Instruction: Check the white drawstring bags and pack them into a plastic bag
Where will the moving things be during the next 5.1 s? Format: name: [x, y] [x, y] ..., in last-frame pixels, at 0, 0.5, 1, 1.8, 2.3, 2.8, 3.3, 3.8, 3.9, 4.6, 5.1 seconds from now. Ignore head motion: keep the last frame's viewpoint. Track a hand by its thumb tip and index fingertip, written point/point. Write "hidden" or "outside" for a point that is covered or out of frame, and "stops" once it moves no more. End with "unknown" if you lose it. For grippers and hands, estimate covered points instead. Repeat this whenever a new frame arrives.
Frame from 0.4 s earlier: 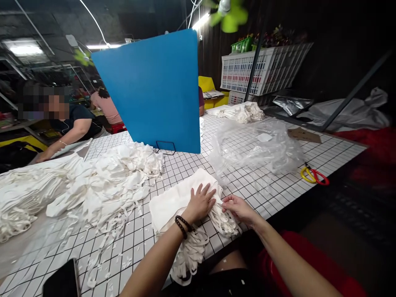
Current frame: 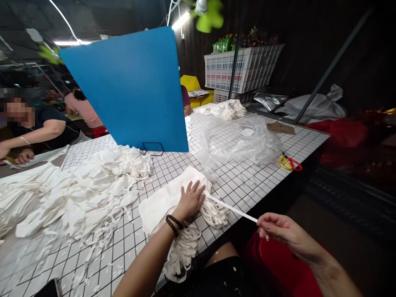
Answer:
white fabric piece with straps: [173, 200] [173, 200] [171, 201] [167, 196] [167, 196] [167, 196] [167, 196] [168, 197] [169, 196] [173, 199] [171, 202]
left hand: [205, 196]/[206, 186] [205, 195]/[206, 186] [212, 204]/[214, 201] [190, 190]/[191, 186] [189, 189]/[193, 190] [189, 189]/[192, 191] [189, 190]/[192, 192] [189, 192]/[194, 186] [187, 193]/[191, 184] [178, 230]/[177, 211] unknown
right hand: [262, 223]/[258, 226] [269, 217]/[258, 212] [212, 201]/[220, 209] [197, 189]/[200, 189] [193, 187]/[199, 186] [191, 186]/[197, 185] [192, 190]/[195, 187] [216, 198]/[217, 197] [217, 204]/[218, 199] [174, 258]/[179, 263] [225, 279]/[219, 275]

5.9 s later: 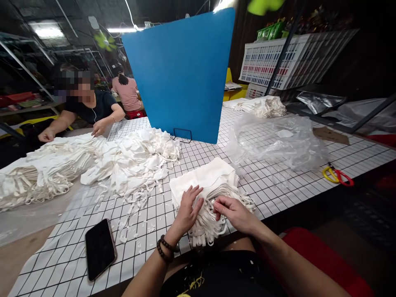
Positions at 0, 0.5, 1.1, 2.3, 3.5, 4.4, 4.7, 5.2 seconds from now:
white fabric piece with straps: [204, 180] [200, 179] [202, 178] [200, 177] [214, 172] stops
white fabric piece with straps: hidden hidden hidden hidden [135, 171] [154, 186] [151, 189] [148, 186]
left hand: [202, 201]/[204, 190] [201, 203]/[202, 204] [195, 193]/[198, 187] [196, 192]/[199, 189] [162, 213]/[165, 207] [152, 200]/[149, 199] [153, 202]/[149, 199] [148, 199]/[153, 198]
right hand: [215, 203]/[217, 213] [205, 203]/[212, 212] [202, 190]/[202, 193] [200, 187]/[201, 191] [144, 173]/[146, 173] unknown

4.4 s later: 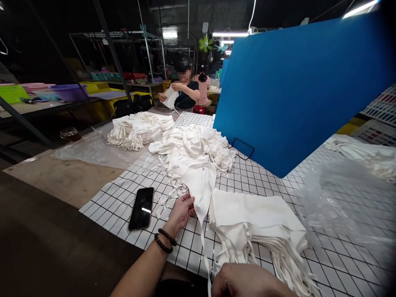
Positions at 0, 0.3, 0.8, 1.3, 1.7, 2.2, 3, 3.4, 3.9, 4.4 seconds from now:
white fabric piece with straps: [200, 185] [197, 186] [198, 183] [230, 207] [229, 206] [229, 209] [233, 209] [227, 202] [234, 208] [235, 207]
left hand: [194, 198]/[191, 194] [194, 200]/[190, 194] [192, 194]/[193, 194] [202, 196]/[199, 189] [213, 212]/[219, 201] [210, 210]/[210, 205] [216, 191]/[215, 191] [198, 175]/[198, 175] [201, 181]/[206, 184] [208, 190]/[206, 188]

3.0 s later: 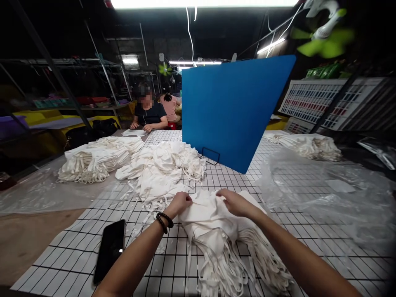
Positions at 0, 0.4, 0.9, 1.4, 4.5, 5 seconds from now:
white fabric piece with straps: [209, 215] [202, 211] [208, 214] [209, 213] [231, 249] hidden
left hand: [191, 203]/[191, 202] [171, 192]/[172, 192] [174, 197]/[180, 199] [183, 205]/[181, 203] [170, 266]/[183, 261] unknown
right hand: [225, 203]/[216, 199] [226, 196]/[221, 197] [238, 202]/[240, 207] [236, 202]/[238, 206] unknown

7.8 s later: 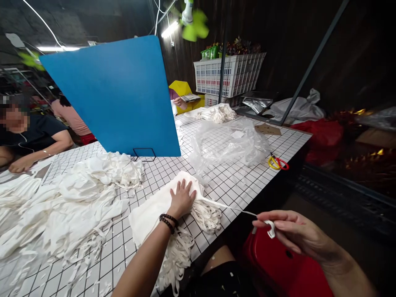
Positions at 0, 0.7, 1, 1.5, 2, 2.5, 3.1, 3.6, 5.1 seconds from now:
left hand: [195, 191]/[192, 182] [206, 211]/[206, 204] [201, 216]/[206, 213] [200, 217]/[203, 214] [187, 201]/[186, 191] [178, 195]/[184, 194] [179, 194]/[184, 196] [180, 194]/[184, 195] [172, 234]/[161, 212]
right hand: [272, 222]/[258, 218] [205, 207]/[213, 214] [202, 216]/[212, 222] [199, 218]/[208, 225] [196, 201]/[198, 204] [184, 194]/[186, 195] [182, 194]/[186, 194] [183, 193]/[186, 192] [163, 260]/[171, 264]

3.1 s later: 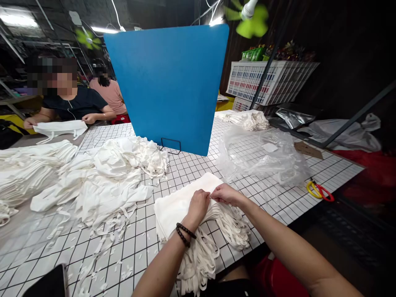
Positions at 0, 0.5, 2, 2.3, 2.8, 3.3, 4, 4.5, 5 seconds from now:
white fabric piece with straps: [184, 201] [185, 202] [196, 207] [197, 208] [200, 211] [196, 209] [190, 203] [191, 200] [191, 199]
left hand: [209, 196]/[212, 200] [209, 197]/[212, 198] [198, 237]/[190, 210] [198, 236]/[190, 211] unknown
right hand: [212, 197]/[216, 198] [213, 196]/[217, 196] [196, 265]/[200, 271] outside outside [211, 236]/[210, 244] [194, 224]/[195, 234] [194, 220]/[196, 226] [189, 210]/[191, 217]

